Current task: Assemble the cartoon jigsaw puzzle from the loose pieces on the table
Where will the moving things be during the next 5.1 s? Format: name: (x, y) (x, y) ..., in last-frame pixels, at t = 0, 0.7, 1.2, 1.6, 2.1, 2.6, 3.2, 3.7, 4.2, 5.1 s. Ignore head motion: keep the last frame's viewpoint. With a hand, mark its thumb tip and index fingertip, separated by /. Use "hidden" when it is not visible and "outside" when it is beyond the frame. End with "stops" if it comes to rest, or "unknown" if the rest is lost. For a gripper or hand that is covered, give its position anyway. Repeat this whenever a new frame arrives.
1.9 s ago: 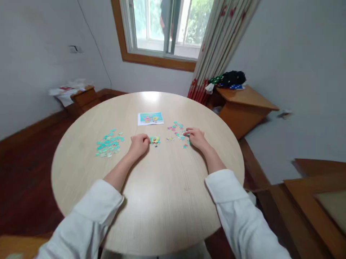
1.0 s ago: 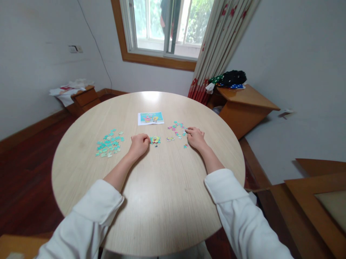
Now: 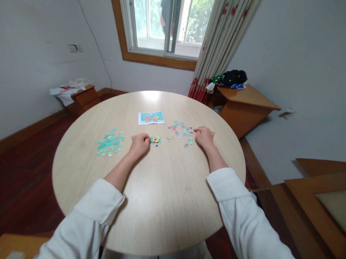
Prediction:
right hand: (199, 132)/(193, 132) (193, 131)/(188, 128) (197, 132)/(192, 131) (197, 131)/(196, 129) (196, 132)/(197, 131) (196, 132)/(195, 131) (196, 131)/(193, 130) (196, 132)/(192, 130) (191, 132)/(186, 130) (192, 133)/(185, 132)

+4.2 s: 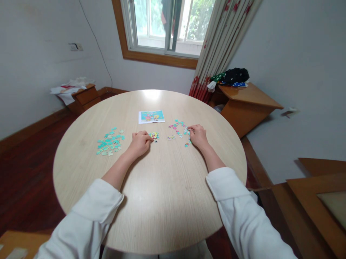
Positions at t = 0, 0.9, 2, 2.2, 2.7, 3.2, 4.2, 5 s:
teal and pink puzzle piece: (187, 145) (187, 145) (187, 145) (187, 145) (181, 144) (177, 143) stops
left hand: (148, 140)/(154, 143) (147, 141)/(153, 142) (147, 140)/(154, 139) (145, 137)/(151, 135) stops
right hand: (192, 131)/(187, 129) (192, 132)/(186, 131) (186, 146)/(186, 144) (185, 146)/(186, 144) (179, 145)/(181, 144) (176, 143)/(180, 144) (194, 131)/(193, 134) (200, 132)/(195, 129)

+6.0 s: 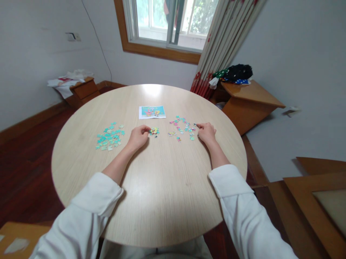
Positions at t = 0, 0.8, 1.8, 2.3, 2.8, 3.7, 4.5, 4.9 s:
right hand: (202, 130)/(196, 125) (202, 130)/(195, 125) (200, 129)/(193, 126) (199, 129)/(193, 125) (193, 128)/(187, 125) (178, 128)/(174, 128) (179, 129)/(175, 130) (182, 128)/(178, 129)

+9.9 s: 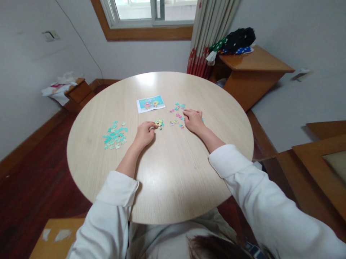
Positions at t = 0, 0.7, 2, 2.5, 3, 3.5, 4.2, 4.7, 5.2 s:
left hand: (151, 130)/(158, 129) (152, 130)/(159, 128) (151, 129)/(158, 127) (151, 130)/(158, 129) (151, 130)/(159, 130) (152, 130)/(158, 130) (145, 128)/(152, 126) stops
right hand: (186, 117)/(180, 116) (180, 118)/(177, 117) (181, 117)/(178, 117) (181, 118)/(178, 117) (184, 122)/(180, 122) (201, 115)/(196, 114) (198, 114)/(194, 112) (192, 113)/(189, 113) (189, 112)/(189, 113)

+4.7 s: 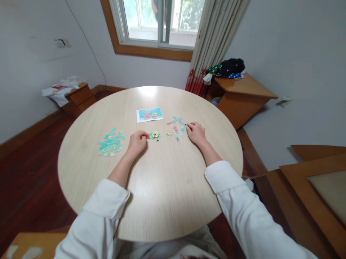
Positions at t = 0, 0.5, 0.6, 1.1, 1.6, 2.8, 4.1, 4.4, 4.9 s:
white and dark blue puzzle piece: (185, 125) (184, 126) (185, 125) (184, 125) (184, 125) (185, 126) (176, 125) (170, 130) (162, 134)
left hand: (143, 138)/(150, 137) (143, 138)/(149, 138) (143, 138)/(149, 138) (143, 138)/(149, 138) (142, 138)/(149, 138) (142, 138)/(149, 138) (144, 137)/(149, 136) (147, 136)/(149, 136) (154, 137)/(154, 136)
right hand: (187, 127)/(185, 126) (185, 126)/(185, 127) (185, 126)/(185, 126) (186, 126)/(185, 126) (188, 126)/(185, 125) (186, 127)/(188, 127) (177, 124)/(175, 122) (171, 128)/(171, 124) (163, 133)/(162, 130)

